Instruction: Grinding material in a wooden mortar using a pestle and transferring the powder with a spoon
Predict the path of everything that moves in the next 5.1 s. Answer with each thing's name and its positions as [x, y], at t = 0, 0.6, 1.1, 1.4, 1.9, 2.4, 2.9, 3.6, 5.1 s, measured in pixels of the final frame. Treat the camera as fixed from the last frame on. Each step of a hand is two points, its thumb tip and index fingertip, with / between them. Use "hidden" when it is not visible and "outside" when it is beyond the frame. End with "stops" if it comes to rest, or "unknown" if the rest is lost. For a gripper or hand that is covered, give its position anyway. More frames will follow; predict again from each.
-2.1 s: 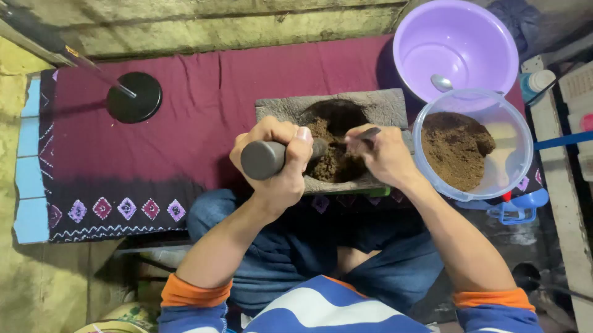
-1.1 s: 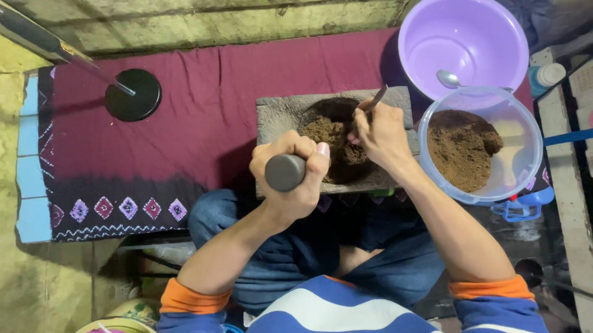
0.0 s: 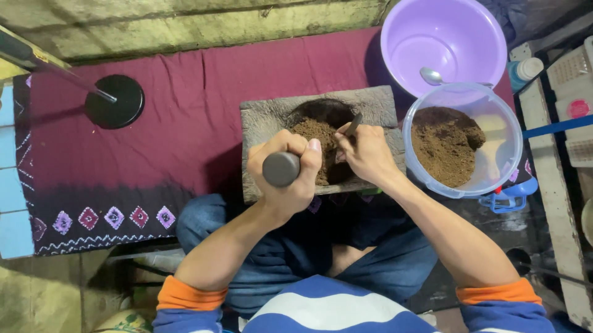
dark wooden pestle: [293, 164] [291, 172] [292, 147] [294, 149] [280, 176] [292, 143] [281, 185] [289, 144] [289, 202]
metal spoon with patterned handle: [348, 132] [332, 130] [353, 117] [337, 127] [336, 137] [340, 122] [333, 137] [331, 126] [340, 121]
left hand: [315, 138]/[306, 166] [310, 145]/[294, 175] [310, 122]/[306, 144] [310, 126]/[303, 147] [301, 148]/[288, 180] [311, 114]/[302, 139] [310, 157]/[291, 187] [309, 119]/[300, 145] [310, 187]/[296, 215]
right hand: [335, 136]/[332, 136] [327, 137]/[327, 139] [346, 116]/[341, 118] [332, 130]/[335, 135] [327, 144]/[326, 147] [333, 117]/[329, 119] [323, 144]/[331, 148] [320, 132]/[330, 134] [331, 133]/[329, 136]

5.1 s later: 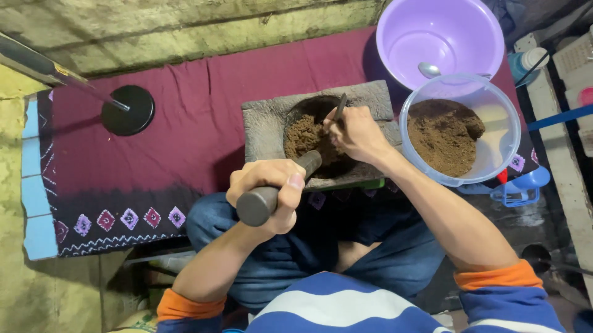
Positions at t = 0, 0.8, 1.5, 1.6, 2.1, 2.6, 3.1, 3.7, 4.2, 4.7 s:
dark wooden pestle: [283, 186] [280, 162] [303, 153] [299, 148] [267, 182] [295, 148] [263, 177] [278, 163] [210, 182] [215, 175]
metal spoon with patterned handle: [337, 117] [325, 129] [345, 107] [333, 119] [333, 124] [330, 125] [332, 125] [346, 120] [304, 114] [303, 118]
left hand: [302, 171]/[291, 198] [297, 140]/[286, 165] [325, 133]/[317, 151] [322, 126]/[314, 150] [299, 162]/[283, 190] [314, 125]/[304, 148] [293, 155]/[275, 185] [298, 139]/[289, 166] [208, 164]/[207, 188] [218, 155]/[215, 179]
right hand: [329, 128]/[327, 132] [321, 135]/[330, 138] [335, 104]/[332, 109] [335, 123]/[333, 123] [322, 131]/[325, 139] [331, 120]/[329, 126] [325, 137]/[326, 142] [342, 123]/[337, 121] [304, 99]/[303, 109] [296, 114]/[293, 119]

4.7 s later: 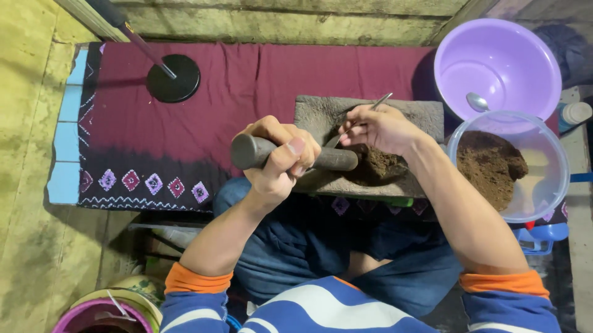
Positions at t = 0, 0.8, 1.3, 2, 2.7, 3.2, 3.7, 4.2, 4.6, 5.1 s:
dark wooden pestle: [295, 155] [284, 156] [272, 141] [273, 136] [293, 149] [366, 165] [329, 119] [345, 126] [361, 117] [423, 115]
metal spoon with patterned handle: [358, 120] [414, 169] [370, 185] [383, 179] [430, 203] [430, 195] [432, 171] [507, 181] [494, 188] [494, 188]
left hand: [304, 137]/[293, 160] [293, 141]/[285, 165] [270, 113]/[268, 138] [272, 107]/[271, 132] [295, 123]/[290, 150] [383, 148]/[360, 180] [331, 82]/[326, 104] [367, 106]/[353, 125] [389, 104]/[378, 113] [435, 98]/[445, 71]
right hand: [351, 115]/[348, 119] [399, 163]/[401, 164] [359, 174]/[354, 181] [368, 161]/[366, 169] [446, 195]/[433, 195] [453, 188]/[448, 187] [444, 160]/[438, 162] [527, 168]/[513, 172] [540, 157]/[570, 149] [420, 96]/[404, 97]

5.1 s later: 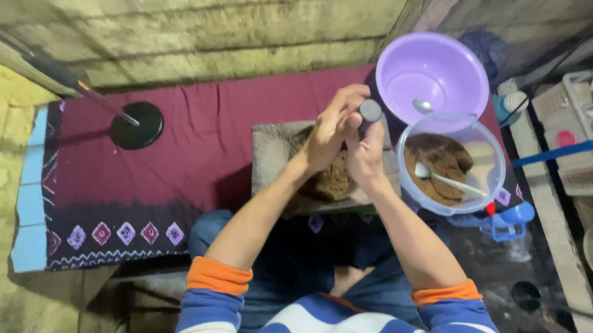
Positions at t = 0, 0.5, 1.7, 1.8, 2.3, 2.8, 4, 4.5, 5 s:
dark wooden pestle: [359, 130] [382, 110] [340, 151] [340, 151] [339, 157] [360, 151] [332, 138] [312, 130] [336, 150]
left hand: [361, 115]/[371, 89] [411, 113]/[409, 88] [349, 157]/[345, 140] [352, 157]/[347, 140] [350, 150]/[351, 139] [380, 140]/[386, 121] [339, 126]/[351, 96] [316, 120]/[326, 116] [342, 142]/[357, 119]
right hand: [353, 113]/[343, 116] [362, 79]/[365, 98] [311, 134]/[313, 146] [317, 127]/[320, 139] [316, 134]/[331, 144] [339, 106]/[349, 123] [311, 102]/[319, 110] [301, 107]/[302, 116] [314, 120]/[318, 131]

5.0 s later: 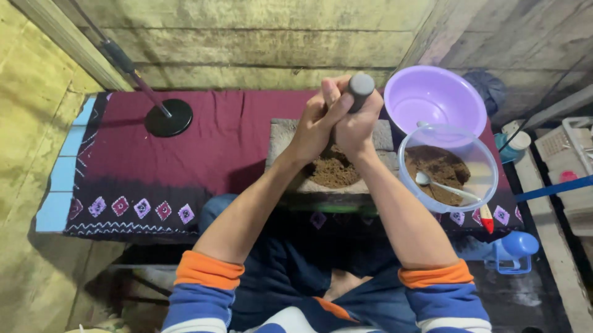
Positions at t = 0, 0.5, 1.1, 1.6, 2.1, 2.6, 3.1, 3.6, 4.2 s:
dark wooden pestle: [346, 112] [317, 110] [334, 120] [308, 112] [325, 124] [308, 125] [327, 120] [316, 128] [352, 129]
left hand: [351, 97]/[364, 87] [316, 100]/[331, 97] [272, 132]/[268, 107] [271, 131]/[267, 108] [270, 138]/[264, 114] [270, 140]/[262, 117] [269, 136]/[262, 117] [270, 134]/[264, 115] [273, 136]/[264, 124]
right hand: [330, 86]/[332, 99] [297, 86]/[304, 96] [333, 92]/[332, 107] [298, 102]/[312, 106] [329, 109]/[340, 114] [309, 120]/[318, 119] [336, 106]/[349, 114] [312, 121]/[323, 129] [353, 121]/[363, 129]

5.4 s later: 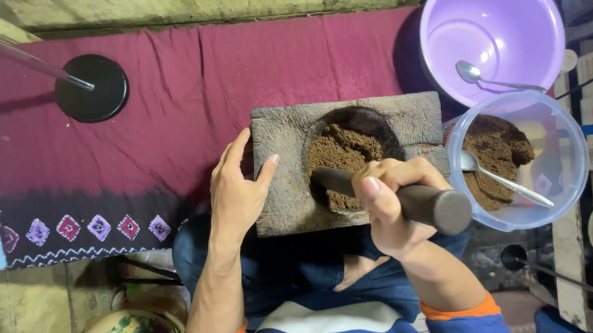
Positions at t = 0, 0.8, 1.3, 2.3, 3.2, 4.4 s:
dark wooden pestle: [385, 193] [377, 199] [427, 229] [450, 249] [463, 269] [403, 200]
right hand: [364, 177]/[388, 194] [357, 188]/[378, 207] [415, 213]/[430, 251] [453, 249]/[464, 272] [523, 303]/[506, 317] [390, 201]/[413, 221]

